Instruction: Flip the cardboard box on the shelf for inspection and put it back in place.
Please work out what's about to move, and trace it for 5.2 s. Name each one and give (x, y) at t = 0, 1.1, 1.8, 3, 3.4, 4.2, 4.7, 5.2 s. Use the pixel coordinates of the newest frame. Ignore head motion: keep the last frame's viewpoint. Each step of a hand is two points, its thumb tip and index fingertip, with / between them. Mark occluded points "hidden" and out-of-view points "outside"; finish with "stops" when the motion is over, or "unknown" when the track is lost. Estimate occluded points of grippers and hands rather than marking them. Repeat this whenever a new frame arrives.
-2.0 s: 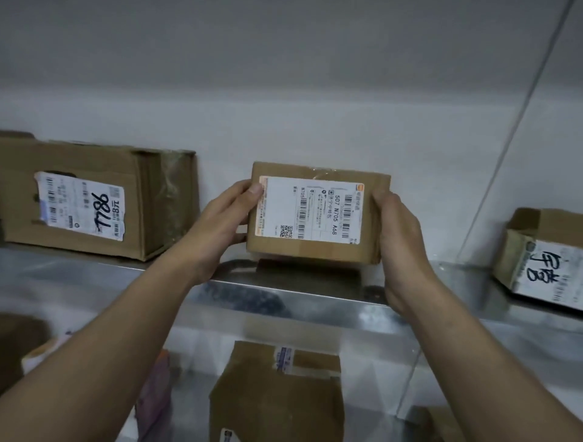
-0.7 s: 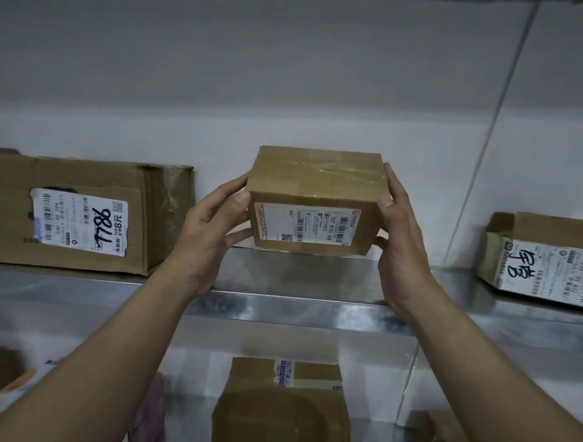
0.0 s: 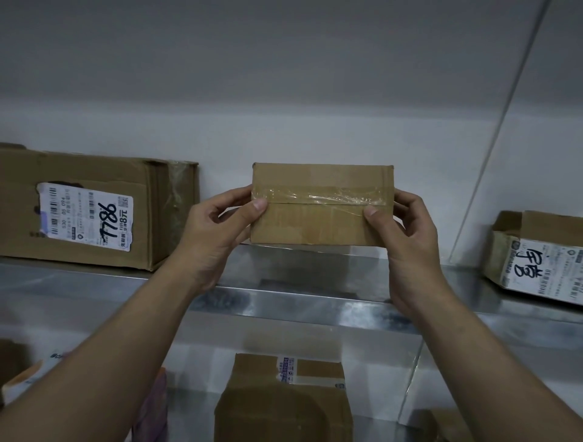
taped cardboard box with orange-trimmed label: (322, 205) (321, 210) (326, 207) (320, 203) (310, 207) (327, 225) (316, 182) (314, 211)
left hand: (267, 205)/(261, 194) (260, 213)/(258, 191) (258, 210)/(257, 191) (263, 195)/(270, 198) (259, 205)/(276, 202) (265, 216)/(274, 195) (260, 211)/(271, 190) (258, 212)/(264, 187)
right hand: (368, 208)/(379, 191) (372, 216)/(383, 187) (375, 216)/(385, 185) (360, 209)/(390, 201) (369, 210)/(365, 201) (364, 211)/(342, 224) (343, 215)/(359, 175) (319, 262)/(366, 168)

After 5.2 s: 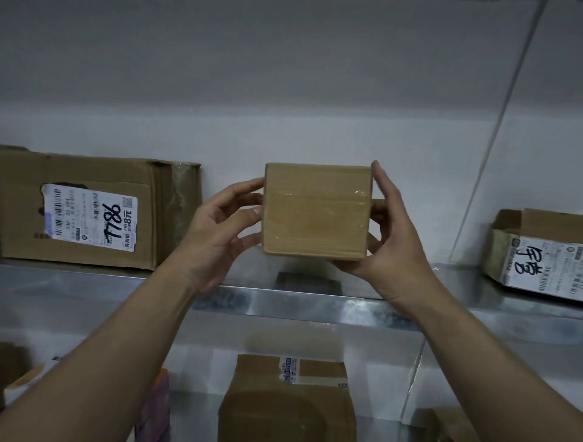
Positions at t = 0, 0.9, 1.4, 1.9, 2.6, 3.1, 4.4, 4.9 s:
taped cardboard box with orange-trimmed label: (317, 211) (311, 177) (313, 216) (312, 220) (309, 222) (309, 223) (315, 217) (310, 214)
left hand: (261, 212)/(267, 187) (277, 218)/(256, 175) (274, 220)/(264, 180) (274, 223)/(267, 187) (268, 201)/(276, 186) (278, 225)/(277, 200) (277, 226)/(277, 210) (280, 219)/(263, 185)
right hand: (322, 261)/(368, 168) (342, 209)/(325, 208) (343, 227)/(346, 209) (344, 228)/(344, 215) (332, 226)/(338, 203) (337, 235)/(334, 217) (343, 223)/(353, 205) (336, 221)/(343, 206)

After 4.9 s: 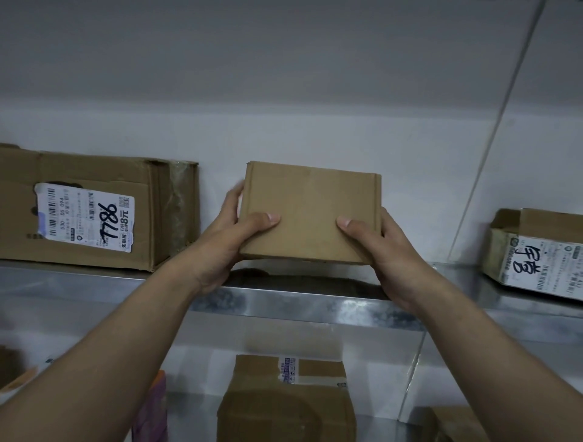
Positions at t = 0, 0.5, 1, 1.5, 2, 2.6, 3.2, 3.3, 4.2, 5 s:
taped cardboard box with orange-trimmed label: (311, 213) (312, 222) (310, 227) (313, 201) (293, 221) (312, 238) (310, 212) (312, 200) (308, 211) (311, 245)
left hand: (281, 219)/(263, 184) (279, 218)/(273, 185) (283, 225)/(280, 207) (243, 208)/(255, 193) (276, 226)/(270, 170) (291, 241)/(281, 193) (289, 251)/(268, 177) (295, 258)/(265, 168) (285, 228)/(271, 177) (305, 252)/(288, 199)
right hand: (337, 221)/(343, 205) (348, 208)/(331, 216) (335, 225)/(336, 227) (353, 206)/(341, 211) (344, 206)/(323, 212) (323, 246)/(317, 218) (318, 251)/(334, 190) (322, 250)/(340, 180) (344, 243)/(342, 180) (326, 258)/(336, 204)

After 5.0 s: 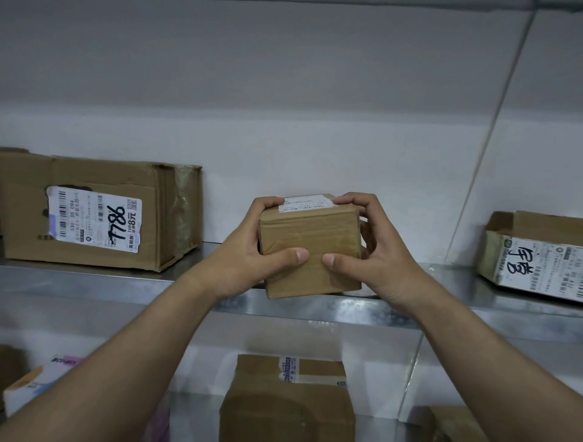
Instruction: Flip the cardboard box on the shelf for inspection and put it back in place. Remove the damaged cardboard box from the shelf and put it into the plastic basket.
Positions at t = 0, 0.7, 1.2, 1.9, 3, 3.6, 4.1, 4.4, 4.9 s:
taped cardboard box with orange-trimmed label: (311, 246) (307, 236) (314, 229) (312, 237) (304, 233) stops
small open cardboard box with handwritten characters: (536, 256) (536, 256) (536, 256) (536, 256) (536, 256) (536, 256) (554, 250) stops
left hand: (305, 252)/(289, 202) (262, 201)/(263, 209) (269, 225)/(249, 224) (270, 234)/(262, 196) (351, 214)/(333, 169) (536, 209)/(483, 206) (517, 250)/(532, 239) (531, 252)/(552, 245) (527, 254)/(525, 233)
right hand: (326, 258)/(336, 207) (334, 242)/(340, 199) (372, 222)/(367, 203) (378, 214)/(362, 222) (426, 199)/(405, 191) outside outside outside outside

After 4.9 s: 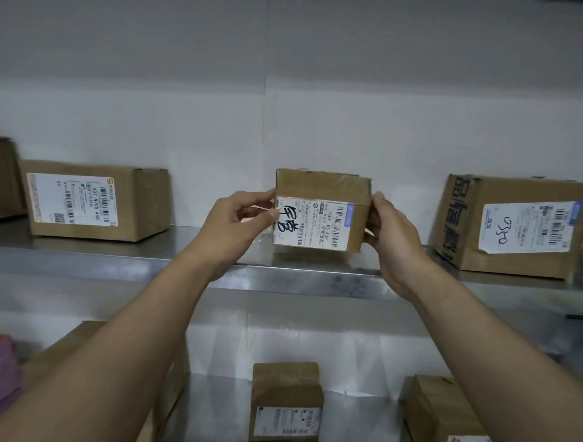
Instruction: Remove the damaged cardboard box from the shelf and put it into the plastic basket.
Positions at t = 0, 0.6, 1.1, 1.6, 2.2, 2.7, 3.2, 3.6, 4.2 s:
small open cardboard box with handwritten characters: (322, 211) (321, 208) (308, 210) (303, 176) outside hidden hidden hidden hidden
left hand: (274, 214)/(277, 195) (274, 232)/(264, 207) (273, 206)/(269, 204) (269, 192)/(263, 186) outside unknown
right hand: (376, 195)/(346, 202) (365, 226)/(365, 188) (362, 202)/(336, 211) (369, 184)/(337, 196) outside unknown

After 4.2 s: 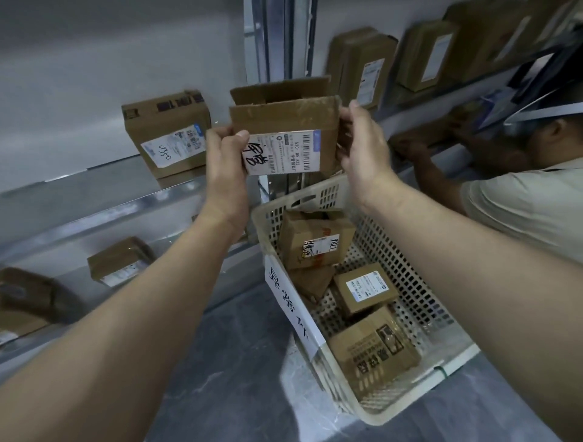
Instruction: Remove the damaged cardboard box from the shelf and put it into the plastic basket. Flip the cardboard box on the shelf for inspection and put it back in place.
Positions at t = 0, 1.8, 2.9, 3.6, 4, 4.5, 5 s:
small open cardboard box with handwritten characters: (285, 129) (327, 282) (286, 274) hidden hidden hidden hidden
left hand: (239, 137)/(241, 137) (311, 246)/(316, 254) (126, 145)/(147, 154) (129, 136)/(133, 127) (131, 145)/(124, 125) (139, 145)/(125, 127) (137, 146)/(123, 126)
right hand: (353, 109)/(326, 119) (351, 266)/(337, 272) (255, 132)/(244, 132) (201, 112)/(196, 113) (193, 113)/(192, 106) (200, 106)/(193, 111) (196, 107)/(189, 110)

